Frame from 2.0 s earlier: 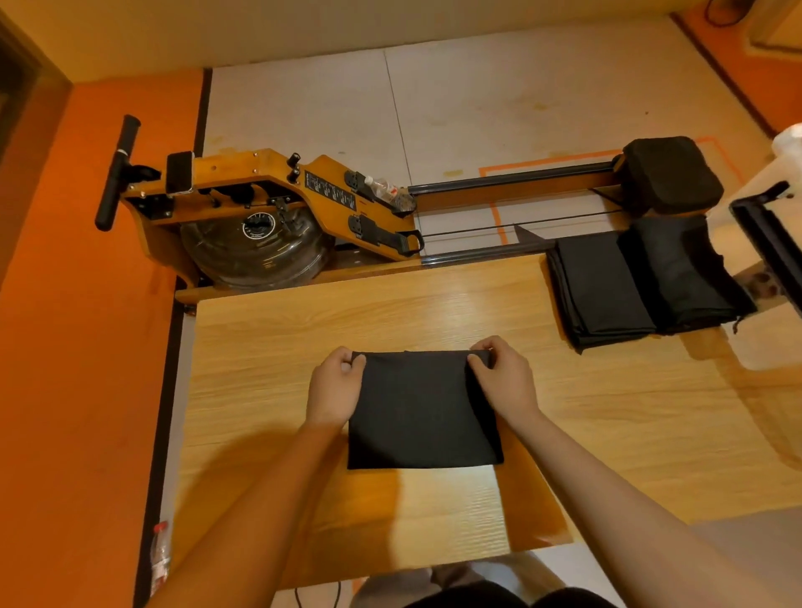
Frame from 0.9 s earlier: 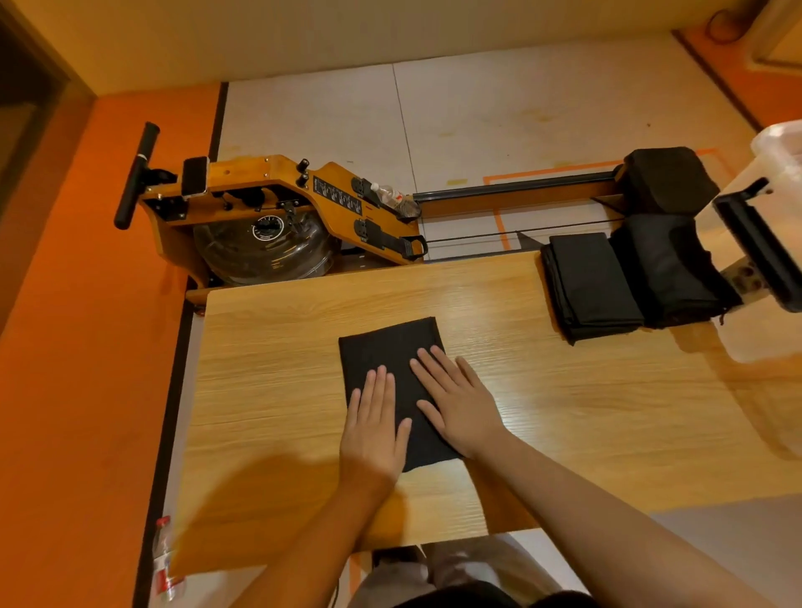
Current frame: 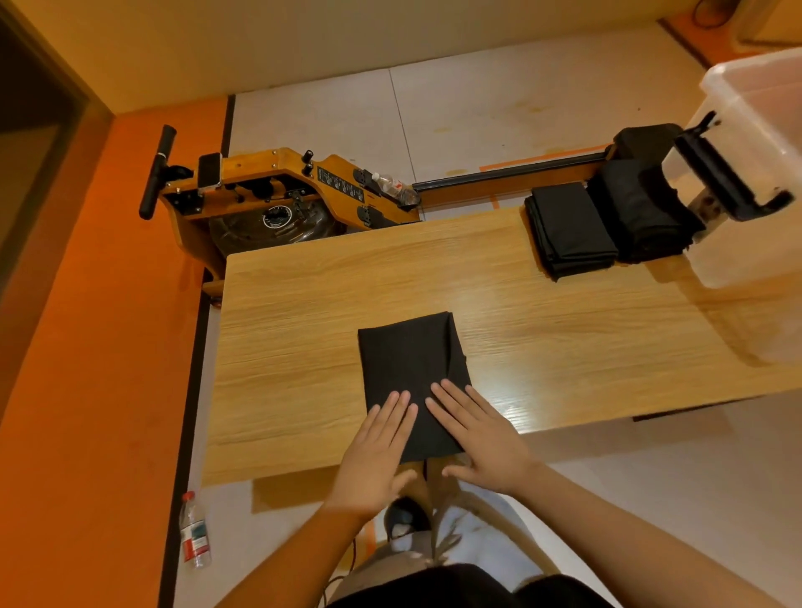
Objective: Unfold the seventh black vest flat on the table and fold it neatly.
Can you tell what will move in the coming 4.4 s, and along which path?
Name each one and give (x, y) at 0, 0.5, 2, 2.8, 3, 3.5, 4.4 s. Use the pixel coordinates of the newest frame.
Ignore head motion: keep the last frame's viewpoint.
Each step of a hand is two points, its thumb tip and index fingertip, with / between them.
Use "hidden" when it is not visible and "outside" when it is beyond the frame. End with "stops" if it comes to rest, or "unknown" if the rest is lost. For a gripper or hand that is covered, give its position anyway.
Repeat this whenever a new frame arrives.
folded black vest: (415, 385) (416, 385) (398, 339) (401, 359) (422, 334) (471, 308) (473, 310)
left hand: (411, 480)/(408, 410) (395, 438)/(410, 410) (393, 360)/(384, 329) (400, 357)/(399, 345) (413, 338)/(413, 325) (437, 348)/(447, 338) (445, 298)/(432, 270)
right hand: (437, 468)/(428, 398) (469, 435)/(455, 410) (416, 344)/(420, 320) (430, 356)/(434, 332) (452, 336)/(451, 323) (498, 372)/(494, 358) (500, 309)/(508, 287)

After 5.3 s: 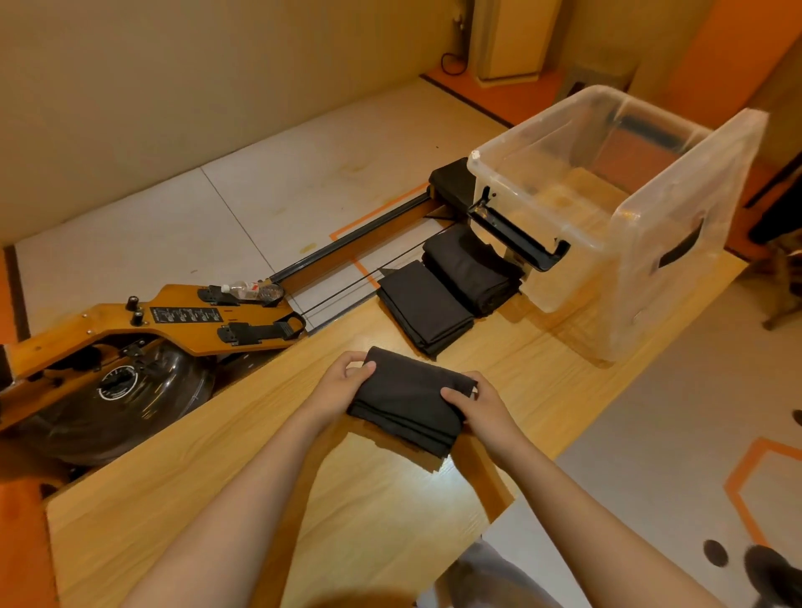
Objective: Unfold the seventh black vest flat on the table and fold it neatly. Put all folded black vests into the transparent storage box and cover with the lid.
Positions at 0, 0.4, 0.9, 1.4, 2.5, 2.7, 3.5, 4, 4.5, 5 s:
folded black vest: (411, 399) (422, 295) (429, 294) (432, 291) (420, 297) stops
transparent box lid with black handle: (683, 241) (683, 241) (683, 241) (683, 241) (683, 241) (683, 241) (683, 241) (663, 248) (630, 277) (391, 462)
left hand: (376, 357)/(376, 357) (387, 271)/(385, 260) (401, 264)/(404, 256) (395, 262)/(384, 254) (413, 286)/(396, 257) (405, 287)/(380, 258) (502, 253)/(456, 214) (659, 213)/(621, 214) (564, 242)/(542, 245) (237, 427)/(224, 443)
right hand: (442, 388)/(446, 378) (444, 306)/(453, 296) (442, 308)/(460, 310) (450, 314)/(461, 323) (422, 295)/(418, 268) (419, 300)/(417, 265) (508, 239)/(495, 198) (674, 169)/(654, 172) (610, 175)/(607, 205) (303, 391)/(313, 350)

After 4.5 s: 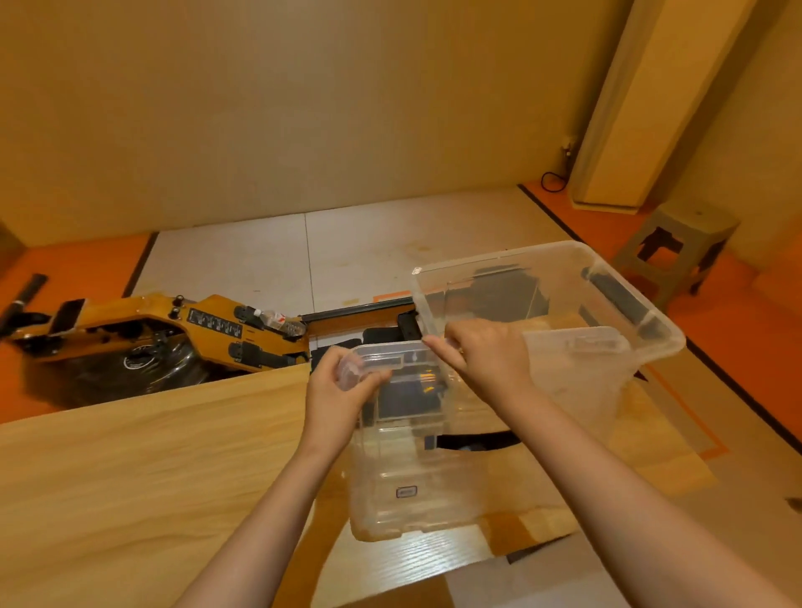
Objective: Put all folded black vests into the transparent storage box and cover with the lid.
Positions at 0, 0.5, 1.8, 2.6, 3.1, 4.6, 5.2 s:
folded black vest: (338, 370) (338, 370) (338, 370) (335, 384) (330, 396) (293, 396) (332, 356)
stack of folded black vests: (332, 388) (332, 388) (332, 388) (332, 390) (326, 401) (285, 402) (321, 362)
transparent box lid with black handle: (482, 432) (212, 509) (155, 502) (160, 494) stops
left hand: (387, 371)/(368, 367) (75, 420)/(65, 429) (245, 406)/(211, 380) (340, 384)/(319, 407) (334, 402)/(325, 406) (241, 376)/(291, 397) (303, 319)/(320, 317)
right hand: (427, 326)/(457, 353) (134, 412)/(176, 385) (281, 412)/(300, 379) (319, 423)/(333, 392) (325, 423)/(327, 405) (294, 401)/(302, 383) (332, 353)/(342, 343)

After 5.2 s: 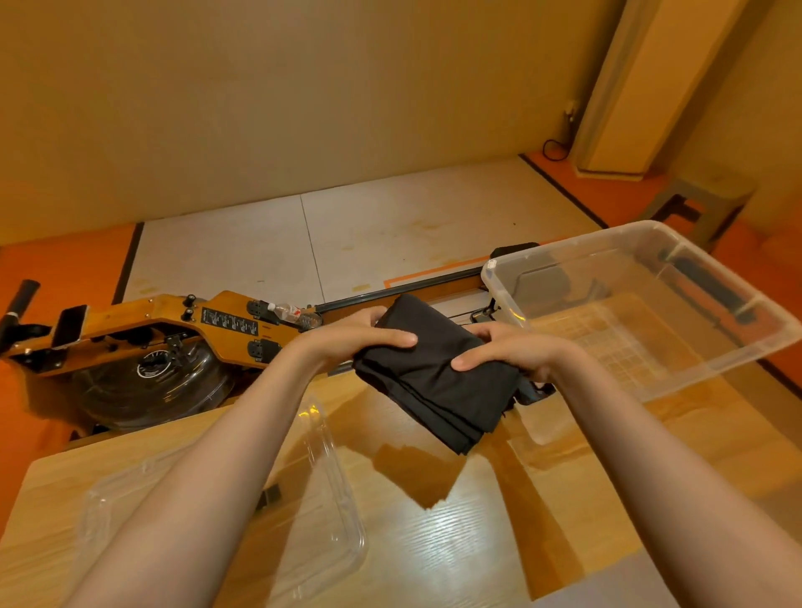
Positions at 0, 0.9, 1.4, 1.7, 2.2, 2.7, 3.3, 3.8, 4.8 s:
folded black vest: (436, 371) (616, 268) (573, 318) (555, 332) (560, 330) (571, 325) (579, 332) (584, 342) (631, 336)
stack of folded black vests: (431, 381) (615, 278) (573, 325) (555, 338) (559, 335) (570, 330) (578, 337) (582, 347) (627, 340)
left hand: (420, 337)/(413, 326) (579, 263)/(554, 277) (538, 316)/(529, 330) (523, 328)/(503, 338) (532, 321)/(497, 323) (609, 298)/(523, 313) (630, 312)/(548, 314) (561, 331)/(510, 343) (614, 319)/(588, 318)
right hand: (448, 372)/(439, 354) (628, 253)/(607, 257) (576, 302)/(570, 310) (556, 318)/(556, 318) (554, 317)/(557, 316) (560, 313)/(557, 319) (583, 334)/(588, 339) (578, 320)/(574, 307) (625, 328)/(628, 326)

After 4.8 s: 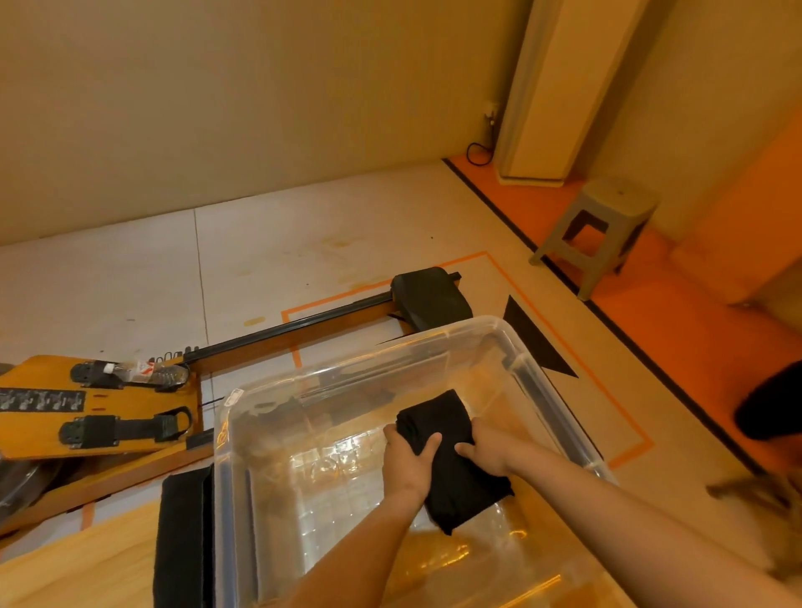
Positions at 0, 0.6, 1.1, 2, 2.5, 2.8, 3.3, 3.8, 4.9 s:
stack of folded black vests: (183, 539) (183, 539) (183, 539) (183, 539) (183, 539) (183, 539) (198, 541) (128, 597) (157, 598)
left hand: (439, 431)/(411, 427) (431, 445)/(418, 434) (438, 437)/(426, 430) (352, 448)/(322, 387) (91, 566)/(45, 510) (90, 586)/(58, 538) (185, 545)/(189, 544) (125, 600)/(146, 589) (148, 583)/(167, 602)
right hand: (454, 441)/(468, 428) (431, 474)/(430, 408) (443, 452)/(441, 401) (374, 472)/(390, 382) (84, 604)/(102, 494) (108, 602)/(149, 515) (169, 568)/(223, 509) outside/(159, 558) (158, 582)/(181, 573)

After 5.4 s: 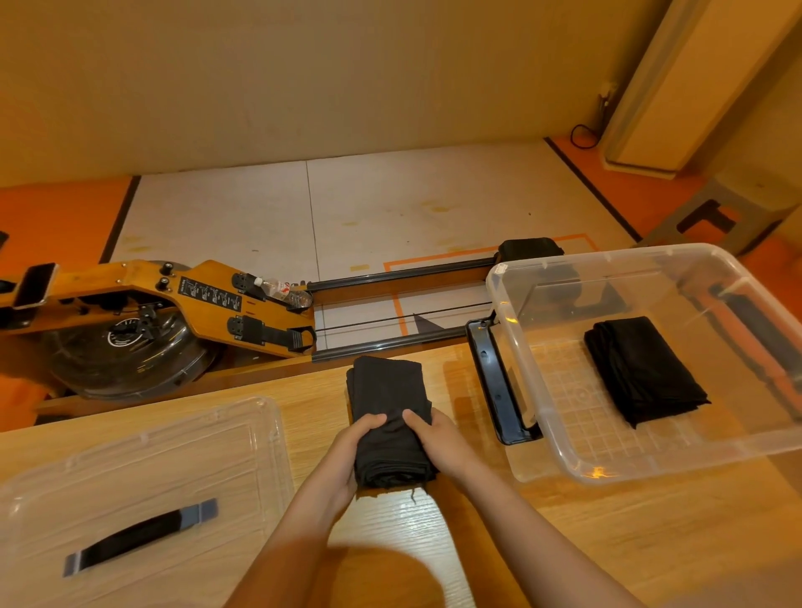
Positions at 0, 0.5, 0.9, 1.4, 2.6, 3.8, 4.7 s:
stack of folded black vests: (391, 421) (351, 392) (357, 395) (445, 342) (610, 324) (554, 375) (569, 376)
left hand: (393, 419)/(400, 425) (342, 393)/(350, 389) (341, 394)/(355, 391) (445, 335)/(440, 344) (602, 290)/(610, 311) (531, 329)/(509, 358) (526, 347)/(507, 360)
right hand: (400, 405)/(397, 409) (369, 373)/(366, 375) (389, 357)/(411, 327) (458, 329)/(482, 271) (608, 314)/(592, 291) (550, 365)/(573, 349) (579, 383)/(539, 338)

